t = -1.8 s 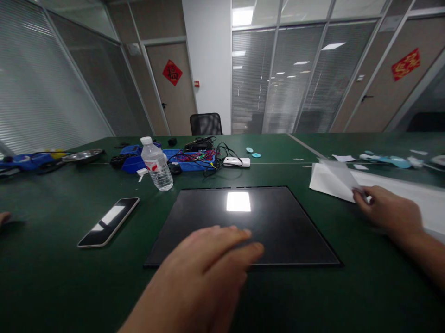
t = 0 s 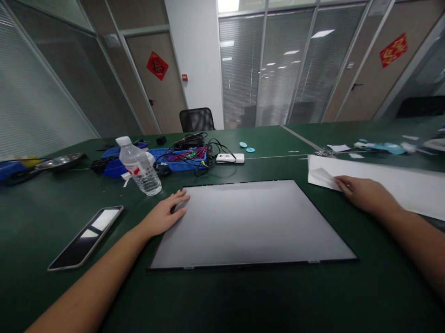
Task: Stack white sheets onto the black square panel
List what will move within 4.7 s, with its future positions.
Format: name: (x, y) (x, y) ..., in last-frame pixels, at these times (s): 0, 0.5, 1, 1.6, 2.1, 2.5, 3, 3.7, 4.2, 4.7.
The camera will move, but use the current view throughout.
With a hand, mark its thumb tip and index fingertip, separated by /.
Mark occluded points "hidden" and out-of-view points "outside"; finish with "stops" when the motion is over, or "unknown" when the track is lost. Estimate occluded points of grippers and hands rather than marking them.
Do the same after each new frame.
translucent film sheet: (382, 185) (373, 203) (254, 220) (252, 219) (246, 223) (246, 223) (246, 223) (246, 223) hidden hidden
translucent film sheet: hidden (311, 167) (311, 167) (311, 167) (311, 167) (395, 194) (364, 220) (298, 226) (268, 228) (270, 228)
right hand: (336, 182)/(335, 181) (290, 196)/(297, 199) (282, 203)/(277, 199) (319, 216)/(308, 208) (350, 194)/(350, 181) (358, 188)/(357, 191) (333, 199)/(326, 198) (324, 203)/(316, 195) (325, 211)/(311, 197) (327, 202)/(321, 200)

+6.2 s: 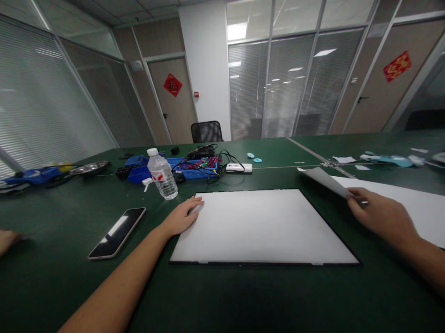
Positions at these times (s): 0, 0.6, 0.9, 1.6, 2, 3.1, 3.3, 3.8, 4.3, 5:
black flat panel: (261, 265) (261, 265) (261, 265) hidden hidden hidden hidden hidden hidden (255, 227)
opaque white sheet: (386, 202) (331, 208) (326, 211) (288, 224) (282, 224) (257, 223) (257, 224) (255, 224) (255, 224) (258, 204)
right hand: (349, 200)/(347, 193) (344, 200)/(346, 189) (351, 206)/(359, 203) (345, 203)/(351, 201) (341, 200)/(342, 201) (328, 215)/(319, 212) (327, 216)/(317, 212) (316, 235)/(298, 220) (277, 266)/(264, 260) (296, 242)/(272, 229)

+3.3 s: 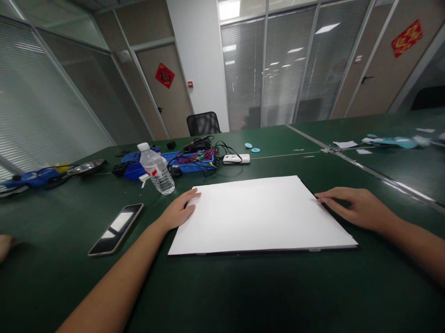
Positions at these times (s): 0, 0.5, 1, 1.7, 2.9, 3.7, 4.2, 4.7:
black flat panel: hidden hidden hidden (252, 219) hidden hidden hidden (278, 231)
opaque white sheet: (254, 215) (250, 215) (250, 215) (253, 194) hidden hidden (337, 165) (337, 165)
left hand: (195, 206)/(200, 196) (196, 207)/(200, 196) (197, 208)/(200, 196) (192, 207)/(195, 196) (194, 206)/(197, 196) (195, 206)/(200, 200) (194, 207)/(199, 201) (180, 197)/(186, 195)
right hand: (325, 203)/(315, 199) (314, 223)/(295, 209) (273, 256)/(260, 250) (290, 232)/(265, 220) unknown

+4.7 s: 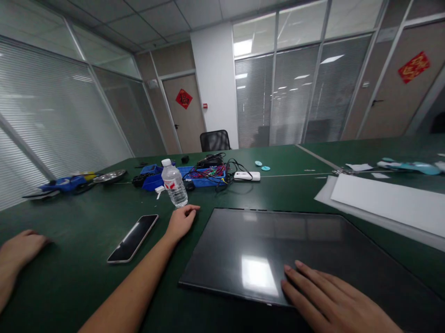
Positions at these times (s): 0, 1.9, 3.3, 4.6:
black flat panel: (292, 254) (265, 239) (265, 239) hidden
opaque white sheet: (396, 201) (357, 196) (281, 236) (261, 236)
left hand: (195, 210)/(199, 209) (195, 216)/(203, 211) (209, 223)/(205, 211) (202, 225)/(205, 213)
right hand: (313, 311)/(285, 290) (345, 215)/(346, 209) (303, 246)/(291, 231) unknown

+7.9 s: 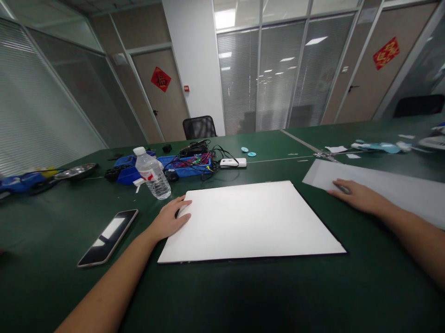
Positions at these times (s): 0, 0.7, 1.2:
translucent film sheet: (382, 188) (319, 205) (286, 209)
right hand: (329, 189)/(332, 183) (300, 204)/(291, 201) (305, 207)/(298, 205)

